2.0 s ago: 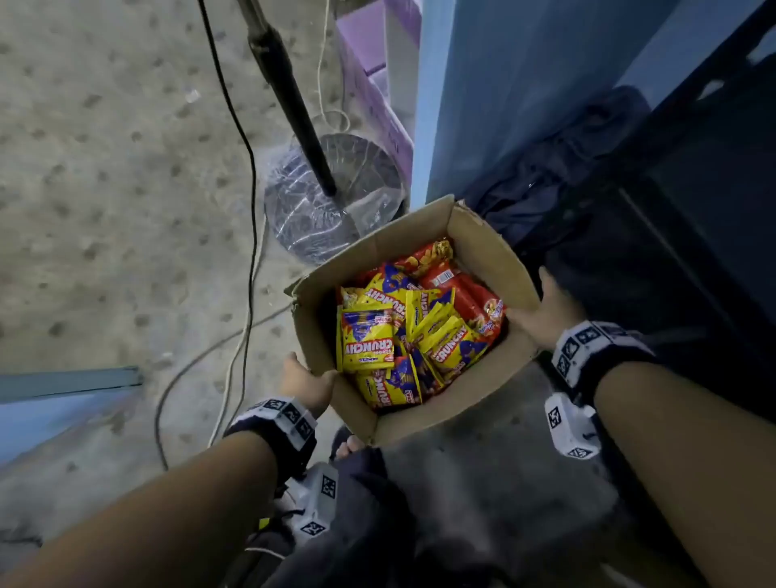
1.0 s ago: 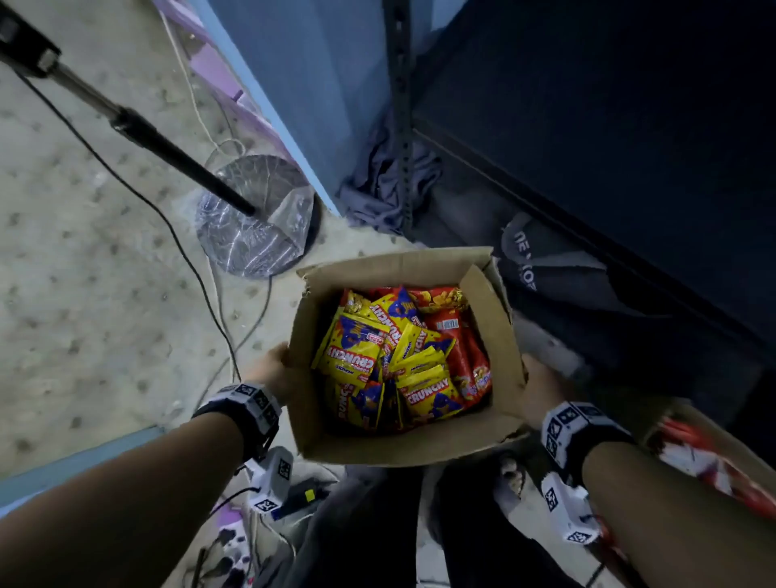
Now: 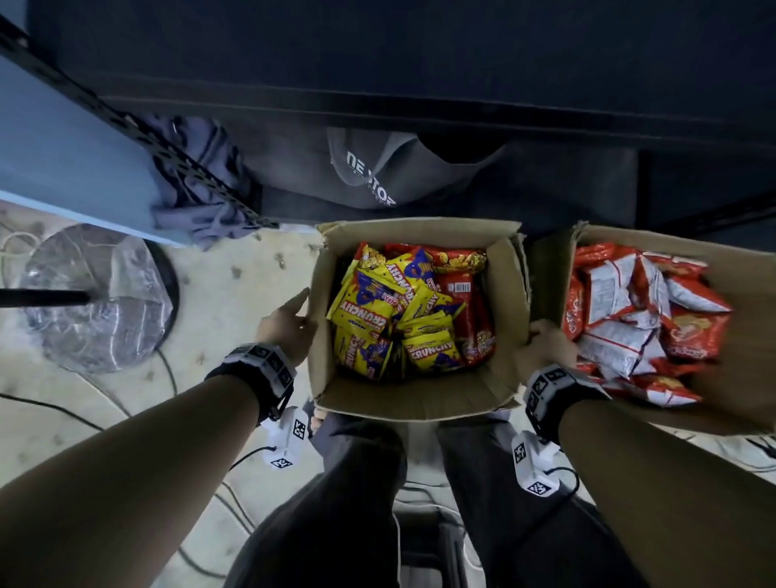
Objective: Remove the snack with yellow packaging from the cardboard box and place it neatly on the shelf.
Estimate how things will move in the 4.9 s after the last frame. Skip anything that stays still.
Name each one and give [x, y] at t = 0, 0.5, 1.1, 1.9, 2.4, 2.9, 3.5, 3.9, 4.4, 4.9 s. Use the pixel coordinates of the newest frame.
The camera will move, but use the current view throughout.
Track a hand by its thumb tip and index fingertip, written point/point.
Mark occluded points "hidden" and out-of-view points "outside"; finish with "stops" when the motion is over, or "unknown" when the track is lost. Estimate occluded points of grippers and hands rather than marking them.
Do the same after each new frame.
yellow Crunchy snack packet: hidden [394, 277] [394, 276] [388, 248] hidden hidden hidden hidden hidden hidden
yellow Crunchy snack packet: hidden [427, 304] [429, 306] [637, 243] hidden hidden hidden hidden hidden hidden
left hand: [311, 314]/[305, 285] [375, 300]/[352, 282] [375, 301]/[357, 290] [396, 226]/[376, 207] unknown
right hand: [522, 340]/[528, 333] [437, 308]/[453, 286] [436, 303]/[441, 292] [622, 226]/[722, 200] unknown

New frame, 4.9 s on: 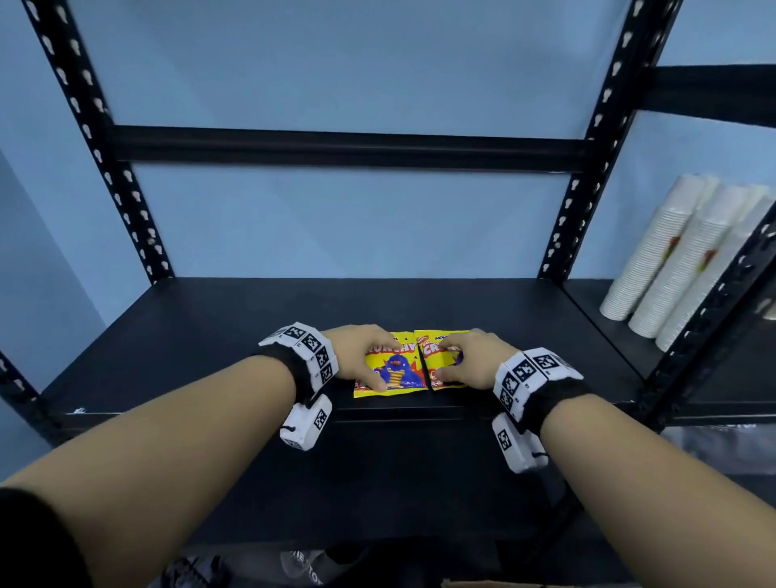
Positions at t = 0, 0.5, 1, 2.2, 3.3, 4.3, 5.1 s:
yellow Crunchy snack packet: [389, 365] [383, 362] [460, 347] [487, 293] stops
yellow Crunchy snack packet: [446, 359] [443, 344] [516, 329] hidden hidden hidden hidden
left hand: [386, 386]/[397, 343] [348, 354]/[345, 317] [408, 359]/[395, 312] [417, 364]/[405, 309] [221, 517]/[215, 494] outside outside
right hand: [432, 374]/[440, 345] [380, 373]/[378, 345] [461, 364]/[452, 335] [496, 299]/[487, 282] [251, 537]/[261, 523] outside outside

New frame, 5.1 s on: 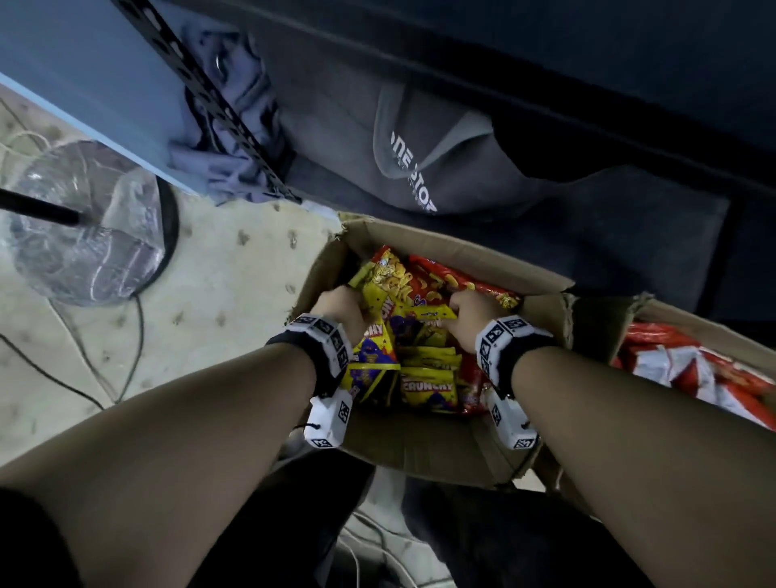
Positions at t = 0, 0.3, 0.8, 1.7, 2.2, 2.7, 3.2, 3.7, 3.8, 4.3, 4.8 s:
yellow Crunchy snack packet: [373, 339] [376, 358] hidden hidden hidden hidden hidden hidden hidden hidden hidden
yellow Crunchy snack packet: [427, 325] [453, 347] hidden hidden hidden hidden hidden hidden hidden hidden hidden
left hand: [367, 312]/[361, 313] [367, 329]/[359, 329] unknown
right hand: [440, 319]/[450, 312] [465, 337]/[495, 330] unknown

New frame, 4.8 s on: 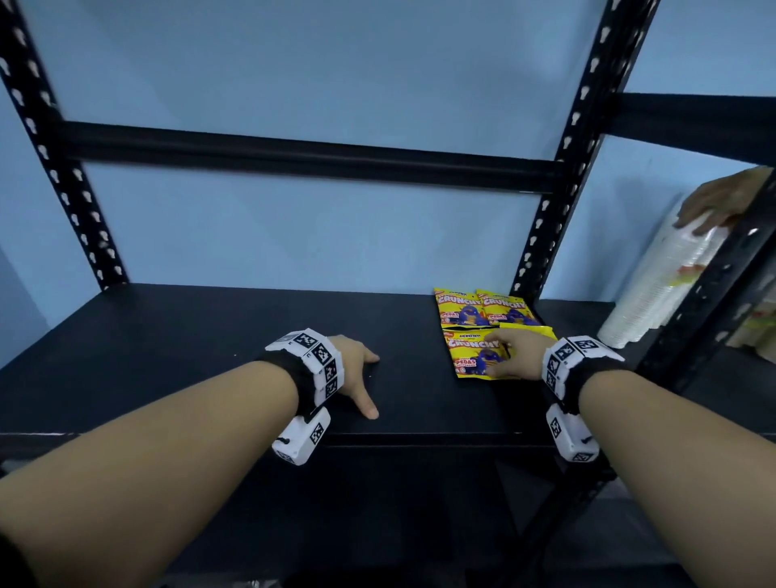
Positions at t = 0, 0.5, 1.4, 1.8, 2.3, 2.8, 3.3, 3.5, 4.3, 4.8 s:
yellow Crunchy snack packet: hidden hidden hidden hidden hidden outside outside outside outside [193, 400]
yellow Crunchy snack packet: hidden hidden hidden hidden hidden outside outside outside outside [293, 440]
left hand: [379, 415]/[375, 352] [377, 413]/[376, 352] outside outside outside outside outside outside [130, 560]/[127, 567] [198, 368]/[210, 351]
right hand: [486, 370]/[487, 339] [494, 355]/[517, 364] outside/[281, 580] outside outside outside outside outside [260, 525]/[255, 543] [303, 382]/[303, 392]

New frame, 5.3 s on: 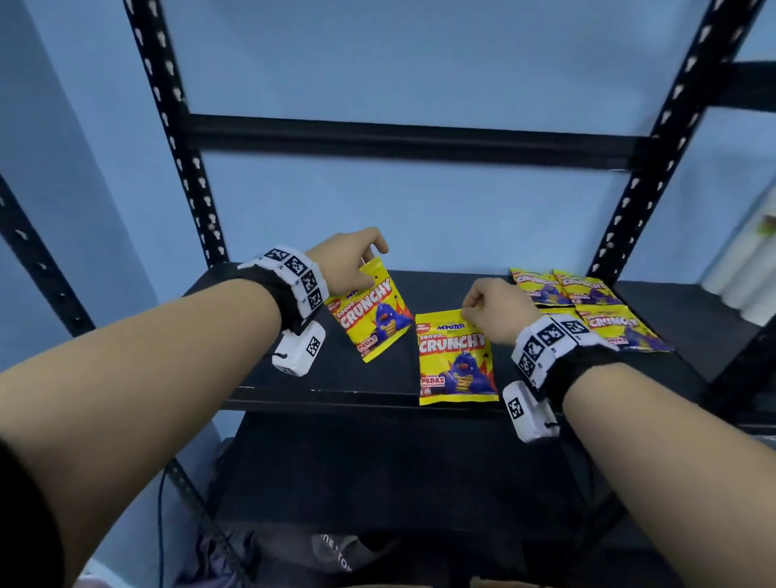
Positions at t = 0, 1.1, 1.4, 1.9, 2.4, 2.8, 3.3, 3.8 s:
yellow Crunchy snack packet: [370, 310] [363, 350] [377, 349] [374, 338] [417, 297] [460, 278] [453, 276] [446, 288]
yellow Crunchy snack packet: [455, 356] [447, 356] [431, 348] [442, 347] [471, 306] [497, 287] [500, 285] [494, 290]
left hand: [373, 281]/[381, 251] [363, 359]/[370, 341] [386, 357]/[382, 340] [434, 377]/[432, 348] [460, 330]/[450, 315] [495, 309]/[476, 291] [489, 311]/[470, 295] [402, 349]/[395, 329]
right hand: [464, 309]/[466, 310] [451, 376]/[447, 349] [433, 366]/[432, 340] [495, 369]/[499, 351] [529, 382]/[528, 358] [531, 385]/[529, 355] [530, 385]/[528, 356] [414, 366]/[422, 364]

